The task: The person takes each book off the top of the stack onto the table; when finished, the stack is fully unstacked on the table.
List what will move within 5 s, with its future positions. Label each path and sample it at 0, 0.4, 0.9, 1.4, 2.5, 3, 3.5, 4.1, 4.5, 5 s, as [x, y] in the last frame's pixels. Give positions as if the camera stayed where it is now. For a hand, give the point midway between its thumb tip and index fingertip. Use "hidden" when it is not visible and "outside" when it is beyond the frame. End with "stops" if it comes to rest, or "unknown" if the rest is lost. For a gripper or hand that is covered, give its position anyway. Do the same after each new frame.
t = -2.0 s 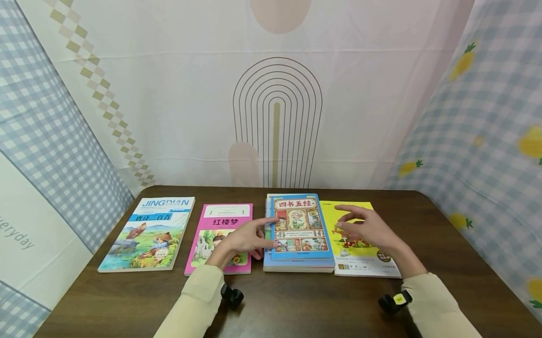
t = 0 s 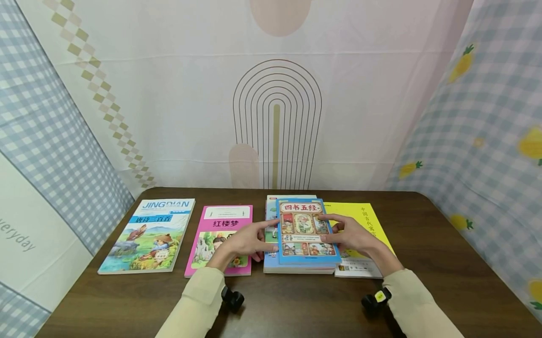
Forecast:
blue illustrated book (四书五经): [306, 230] [309, 231] [314, 231] [324, 228] [379, 210] [414, 217] [430, 237] [421, 238] stops
pale green fable book with blue band: [274, 232] [274, 232] [274, 232] [274, 232] [274, 232] [274, 232] [274, 232] [274, 232] [305, 228] [301, 227]
right hand: [321, 226] [324, 229] [330, 226] [339, 221] [396, 205] [429, 212] [444, 225] [439, 235] [428, 220] [405, 212]

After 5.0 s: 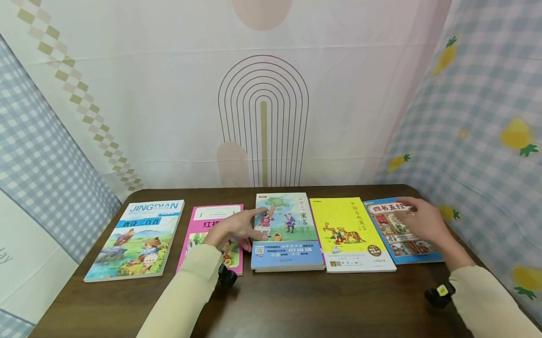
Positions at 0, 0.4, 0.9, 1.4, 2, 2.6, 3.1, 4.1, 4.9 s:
pale green fable book with blue band: [286, 231] [280, 236] [280, 236] [278, 233] [274, 229] [243, 236] [210, 253] [140, 325] outside
left hand: [270, 223] [267, 229] [267, 229] [263, 224] [256, 216] [227, 217] [192, 232] [117, 311] outside
right hand: [395, 205] [343, 218] [314, 228] stops

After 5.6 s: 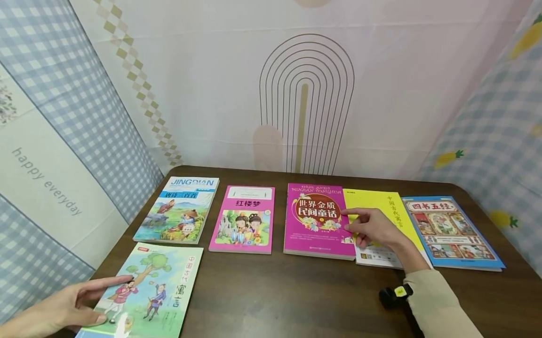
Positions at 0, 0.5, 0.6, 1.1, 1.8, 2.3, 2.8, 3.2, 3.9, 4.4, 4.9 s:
left hand: [121, 292] [120, 295] [120, 296] [122, 297] [137, 272] [238, 227] [281, 208] [293, 209] [300, 211] stops

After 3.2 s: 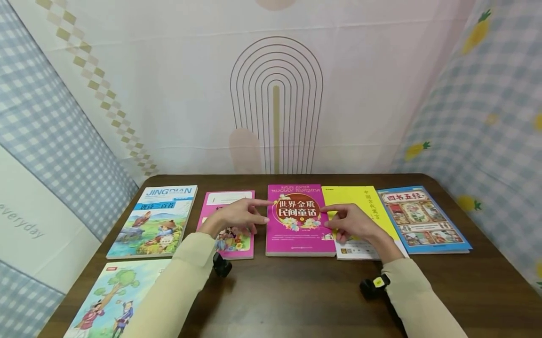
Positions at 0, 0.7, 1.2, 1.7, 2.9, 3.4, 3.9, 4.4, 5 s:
magenta folk tales book (世界金质民间童话): [298, 218] [298, 218] [298, 218] [298, 219] [295, 217] [295, 217] [294, 213] [283, 209] [264, 215]
left hand: [274, 211] [281, 211] [280, 212] [281, 213] [278, 211] [276, 207] [273, 199] [260, 196] [237, 204]

